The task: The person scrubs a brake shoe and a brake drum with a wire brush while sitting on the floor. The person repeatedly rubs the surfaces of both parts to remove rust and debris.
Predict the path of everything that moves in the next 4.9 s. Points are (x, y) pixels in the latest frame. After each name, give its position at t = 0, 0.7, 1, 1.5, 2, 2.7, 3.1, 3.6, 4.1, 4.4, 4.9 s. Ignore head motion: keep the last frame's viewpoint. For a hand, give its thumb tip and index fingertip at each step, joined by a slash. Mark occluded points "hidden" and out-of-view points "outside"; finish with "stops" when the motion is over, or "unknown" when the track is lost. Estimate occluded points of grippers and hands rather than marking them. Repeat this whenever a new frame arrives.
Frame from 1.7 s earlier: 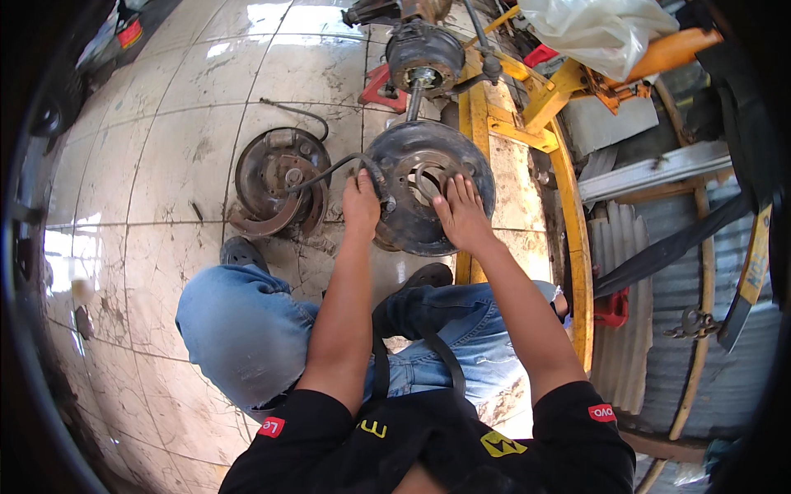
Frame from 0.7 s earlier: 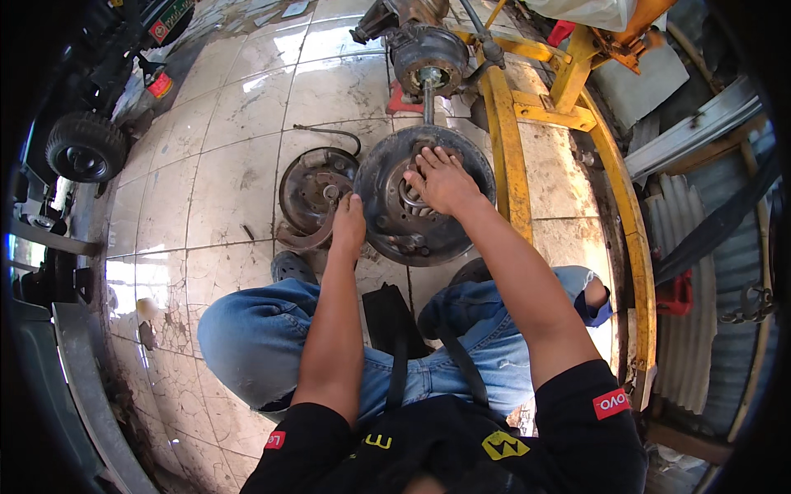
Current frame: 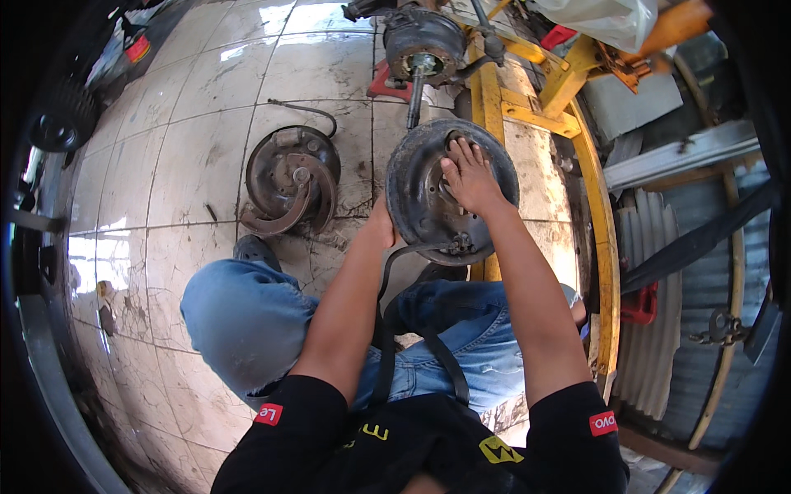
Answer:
dark round brake backing plate with hose: (451, 191) (396, 194) (371, 201) (376, 200) (394, 199) (387, 200) stops
brown piece of sandpaper: (452, 138) (385, 138) (345, 156) (359, 188) (389, 152) (362, 172) (384, 157) (367, 163) (374, 157) (382, 157) (351, 182)
left hand: (402, 179)/(423, 184) (356, 203)/(368, 188) (325, 224)/(338, 207) (303, 187)/(316, 182) (316, 183)/(329, 181) stops
right hand: (445, 160)/(455, 142) (379, 166)/(386, 142) (341, 177)/(348, 150) (347, 222)/(351, 181) (356, 199)/(380, 156) (359, 205)/(378, 160) (376, 177)/(388, 145) (351, 198)/(367, 161) (358, 187)/(376, 152) (362, 190)/(378, 154) (351, 207)/(364, 165)

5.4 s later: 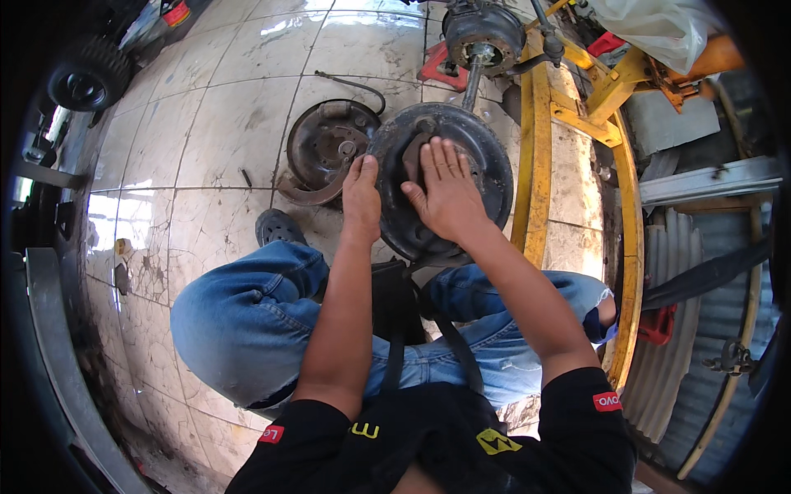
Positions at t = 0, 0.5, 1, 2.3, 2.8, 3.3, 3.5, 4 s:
brown piece of sandpaper: (419, 151) (423, 141) (419, 147) (423, 152) (435, 142) (412, 158) (417, 150) (440, 133)
right hand: (409, 179)/(436, 141) (403, 185)/(432, 145) (401, 193)/(429, 149) (408, 190)/(417, 150) (414, 169)/(431, 136) (412, 174)/(426, 140) (415, 168)/(435, 135) (422, 164)/(443, 132)

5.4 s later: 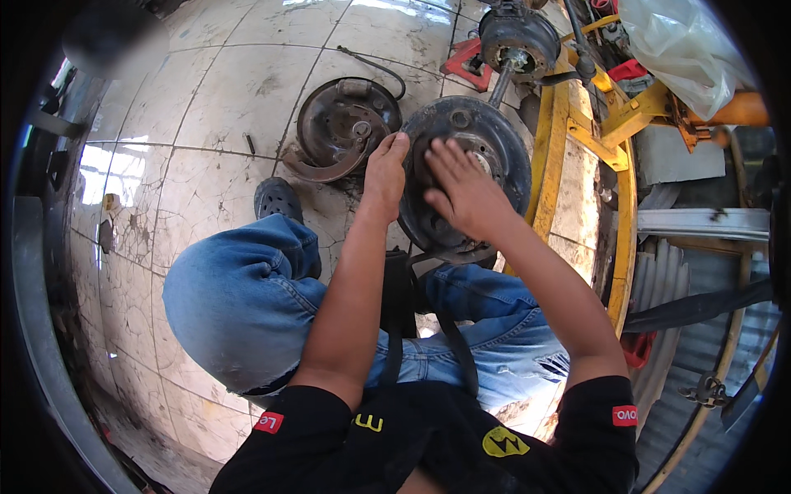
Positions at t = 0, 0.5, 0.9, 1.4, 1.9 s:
brown piece of sandpaper: (426, 161) (431, 142) (421, 158) (444, 141) (416, 173)
right hand: (426, 194)/(433, 153) (417, 181)/(436, 139) (412, 187)/(431, 147) (433, 168)/(451, 133) (427, 186)/(429, 151)

